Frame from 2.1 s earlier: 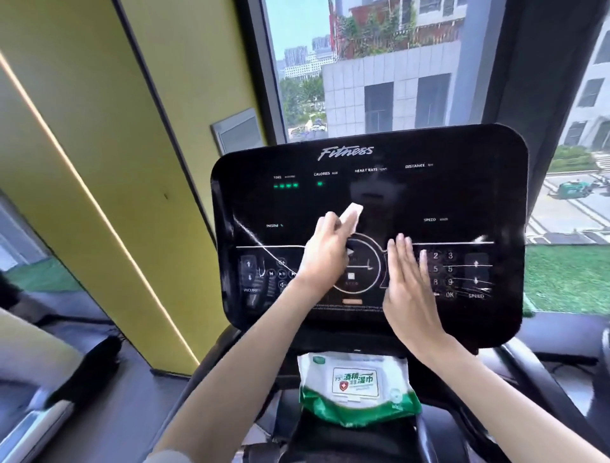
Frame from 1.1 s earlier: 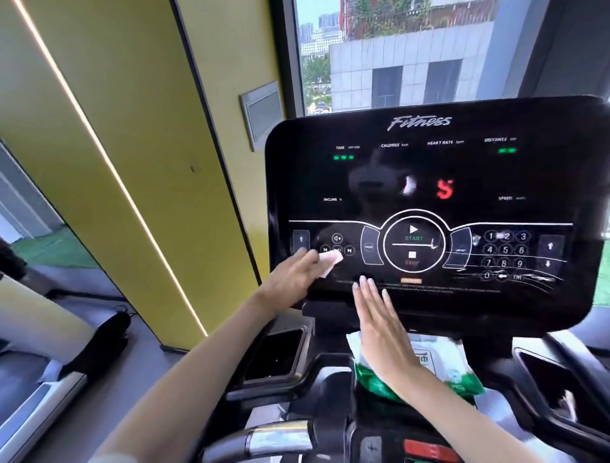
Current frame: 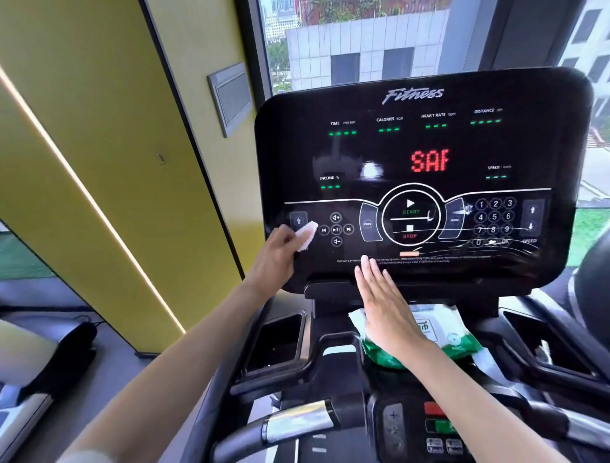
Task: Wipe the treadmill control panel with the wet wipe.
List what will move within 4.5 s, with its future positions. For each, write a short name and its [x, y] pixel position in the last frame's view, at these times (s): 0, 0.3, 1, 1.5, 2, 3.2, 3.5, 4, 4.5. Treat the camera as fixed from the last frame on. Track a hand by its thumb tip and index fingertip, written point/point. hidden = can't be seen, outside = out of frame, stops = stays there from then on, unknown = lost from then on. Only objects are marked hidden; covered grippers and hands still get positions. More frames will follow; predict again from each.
white wet wipe: [306, 235] [314, 231] [351, 218] [349, 199] [355, 227] [384, 243] [397, 241] [352, 199] [408, 266]
left hand: [286, 257]/[312, 234] [291, 260]/[319, 231] [325, 237]/[355, 219] [320, 224]/[349, 197] [329, 255]/[355, 228] [354, 266]/[378, 237] [394, 253]/[394, 253] [351, 223]/[360, 213] [375, 277]/[408, 263]
right hand: [374, 313]/[361, 267] [373, 314]/[360, 268] [386, 308]/[365, 264] [403, 304]/[388, 257] [400, 305]/[389, 259] [433, 298]/[422, 273] [433, 294]/[422, 275] [437, 299]/[421, 269] [439, 307]/[420, 273]

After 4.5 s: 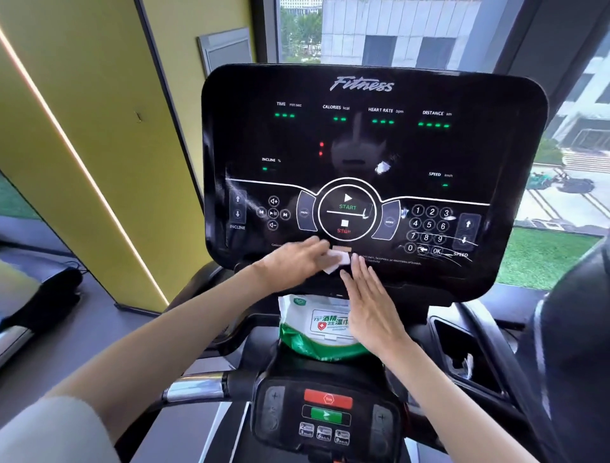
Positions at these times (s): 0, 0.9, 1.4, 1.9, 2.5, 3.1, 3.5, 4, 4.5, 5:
white wet wipe: [336, 260] [351, 212] [356, 201] [373, 219] [344, 155] [356, 158] [377, 252] [325, 244] [295, 241] [296, 249]
left hand: [304, 265]/[337, 257] [322, 232]/[354, 215] [324, 217]/[361, 195] [342, 239]/[374, 220] [321, 180]/[348, 155] [331, 172]/[349, 158] [345, 248]/[375, 246] [325, 254]/[330, 245] [295, 267]/[302, 246] [298, 274]/[303, 248]
right hand: [361, 305]/[351, 269] [373, 309]/[366, 277] [371, 309]/[364, 277] [371, 310]/[364, 277] [373, 307]/[364, 277] [372, 308]/[364, 277] [372, 307]/[367, 276] [320, 267]/[330, 251] [308, 260]/[303, 252] [319, 240]/[309, 241]

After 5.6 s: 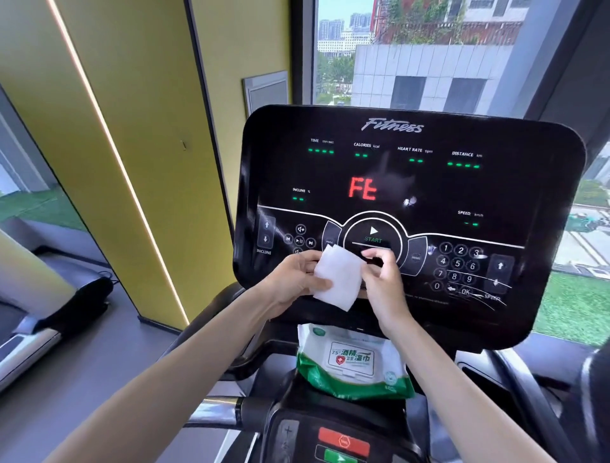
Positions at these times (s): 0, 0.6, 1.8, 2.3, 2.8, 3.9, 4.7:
white wet wipe: [338, 277] [348, 264] [408, 257] [393, 257] [422, 311] [421, 229] [477, 282]
left hand: [333, 288]/[336, 263] [348, 257]/[359, 235] [385, 267]/[413, 258] [368, 271]/[396, 261] [395, 304]/[418, 308] [409, 244]/[422, 238] [450, 285]/[476, 279]
right hand: [362, 263]/[361, 254] [351, 268]/[355, 269] [414, 345]/[417, 315] [417, 362]/[417, 321] [453, 369]/[444, 321] [445, 370]/[442, 326] [451, 363]/[443, 322]

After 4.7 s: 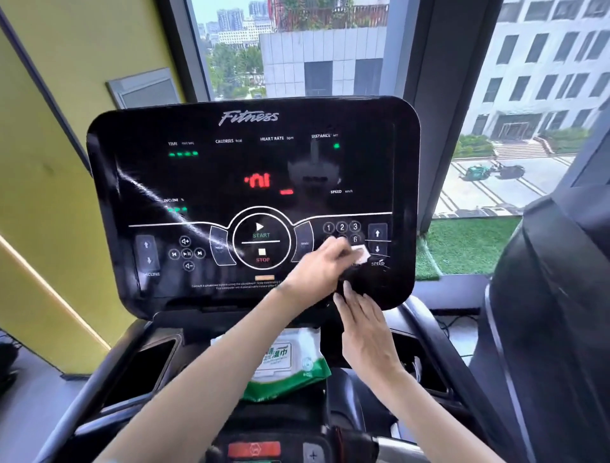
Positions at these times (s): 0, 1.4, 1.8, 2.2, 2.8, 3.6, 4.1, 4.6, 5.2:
white wet wipe: [359, 254] [370, 290] [372, 286] [342, 291] [336, 292] [359, 284] [301, 292] [193, 295] [139, 298]
left hand: [336, 264]/[360, 251] [353, 283]/[365, 287] [354, 283]/[370, 287] [328, 286]/[342, 286] [320, 291]/[330, 286] [325, 291]/[357, 281] [274, 291]/[301, 297] [161, 298]/[192, 300] [115, 302]/[137, 299]
right hand: [356, 334]/[344, 298] [364, 335]/[357, 302] [364, 322]/[352, 302] [362, 317]/[352, 301] [363, 315]/[353, 299] [365, 314]/[355, 302] [353, 319]/[343, 296] [239, 334]/[226, 310] [191, 340]/[179, 311]

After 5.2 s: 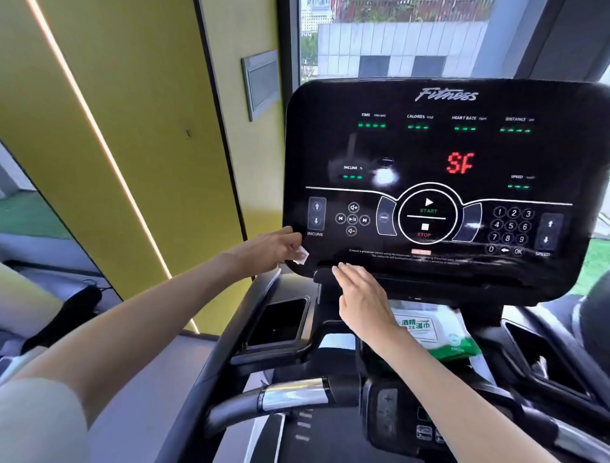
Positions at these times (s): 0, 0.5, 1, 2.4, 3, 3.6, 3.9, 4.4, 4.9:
white wet wipe: [300, 254] [297, 224] [306, 142] [468, 177] [307, 153] [533, 182] [508, 111] [581, 137] [607, 143]
left hand: [281, 254]/[299, 254] [286, 230]/[300, 221] [289, 162]/[309, 145] [461, 180]/[474, 162] [305, 155]/[307, 158] [519, 200]/[535, 186] [496, 118]/[508, 108] [556, 146]/[577, 141] [557, 156]/[588, 150]
right hand: [349, 298]/[339, 271] [345, 284]/[338, 271] [371, 227]/[363, 188] [495, 205]/[491, 194] [449, 219]/[442, 202] [547, 250]/[548, 214] [552, 268]/[552, 237] [547, 272]/[547, 244] [568, 272]/[557, 249]

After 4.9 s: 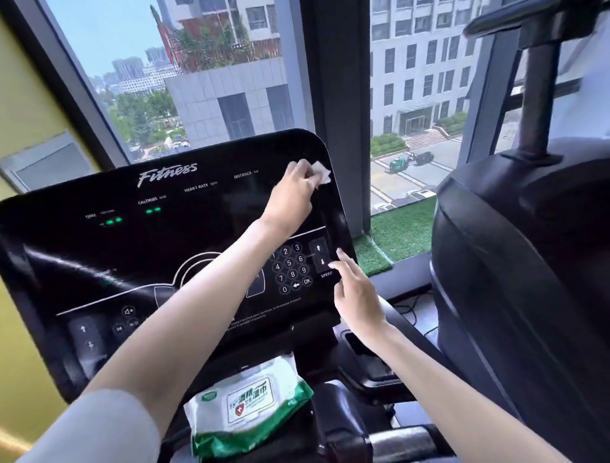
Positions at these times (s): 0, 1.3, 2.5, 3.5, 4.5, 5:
white wet wipe: [319, 174] [299, 311] [182, 246] [247, 194] [133, 227] [61, 275]
left hand: [291, 194]/[312, 182] [286, 318]/[299, 311] [154, 281]/[174, 248] [227, 228]/[245, 202] [147, 242]/[143, 241] [51, 316]/[58, 279]
right hand: [345, 286]/[331, 268] [313, 349]/[306, 328] [289, 338]/[274, 294] [332, 299]/[315, 248] [327, 334]/[322, 285] [250, 364]/[242, 321]

